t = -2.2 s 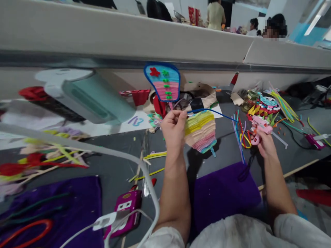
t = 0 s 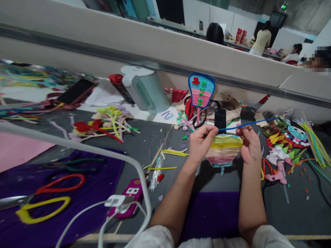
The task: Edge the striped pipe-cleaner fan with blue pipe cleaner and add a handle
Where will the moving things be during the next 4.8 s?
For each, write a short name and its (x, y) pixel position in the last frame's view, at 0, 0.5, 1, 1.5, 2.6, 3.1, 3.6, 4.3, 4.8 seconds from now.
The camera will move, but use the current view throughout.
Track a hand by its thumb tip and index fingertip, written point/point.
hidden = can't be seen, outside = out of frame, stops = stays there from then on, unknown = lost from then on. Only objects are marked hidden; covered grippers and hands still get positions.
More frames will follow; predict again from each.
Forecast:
blue pipe cleaner: (245, 125) (257, 131) (262, 135) (262, 134) (264, 134) (263, 135) (264, 134) (259, 134) (263, 133)
left hand: (218, 129)/(217, 133) (224, 136)/(221, 132) (225, 140)/(222, 131) (225, 139)/(222, 131) (225, 140)/(222, 131) (225, 140)/(222, 131) stops

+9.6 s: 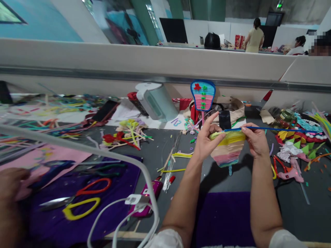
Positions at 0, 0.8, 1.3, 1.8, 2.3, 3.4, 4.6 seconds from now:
pastel striped pipe-cleaner fan: (228, 148) (228, 147) (231, 147) (235, 146) (234, 148) (228, 150) (225, 151)
left hand: (226, 134)/(218, 112) (198, 122)/(193, 112) (195, 128)/(196, 120) (206, 140)/(211, 135) (211, 134)/(211, 134) (204, 123)/(203, 122) (195, 119)/(197, 124)
right hand: (242, 128)/(242, 128) (243, 128)/(245, 128) (247, 129)/(249, 127) (252, 129)/(253, 128) (250, 129)/(251, 128) (244, 131)/(246, 130) (241, 131)/(243, 131)

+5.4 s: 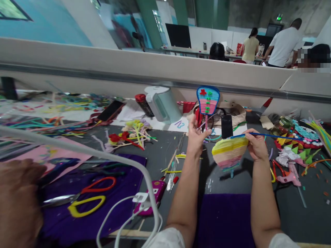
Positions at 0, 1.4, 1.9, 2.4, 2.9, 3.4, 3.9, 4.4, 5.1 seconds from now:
left hand: (210, 128)/(202, 119) (226, 141)/(231, 138) (226, 141)/(230, 140) (226, 141)/(229, 139) (225, 141)/(226, 135) (226, 139)/(229, 139) stops

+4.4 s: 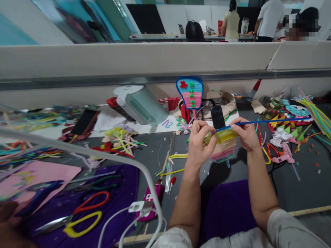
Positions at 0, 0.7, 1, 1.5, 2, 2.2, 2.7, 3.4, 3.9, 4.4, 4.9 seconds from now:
blue pipe cleaner: (260, 122) (260, 122) (260, 123) (260, 122) (260, 124) (260, 124) (263, 132) (264, 132) (265, 133) stops
left hand: (212, 134)/(215, 134) (212, 135)/(216, 134) (212, 135)/(216, 134) (212, 135)/(216, 134) (216, 133)/(215, 134) (217, 133)/(215, 134) (216, 132)/(214, 135) (215, 132)/(213, 135) (215, 132)/(213, 135) (215, 132)/(212, 136) (201, 131)/(205, 131)

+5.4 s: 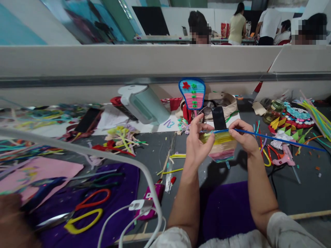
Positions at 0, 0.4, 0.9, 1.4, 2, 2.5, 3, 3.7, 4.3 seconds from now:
left hand: (213, 134)/(205, 115) (212, 134)/(203, 114) (212, 134)/(203, 115) (214, 134)/(214, 134) (214, 135)/(216, 134) (215, 136)/(216, 135) (219, 138)/(219, 134) (218, 136)/(218, 133) (216, 134)/(215, 122)

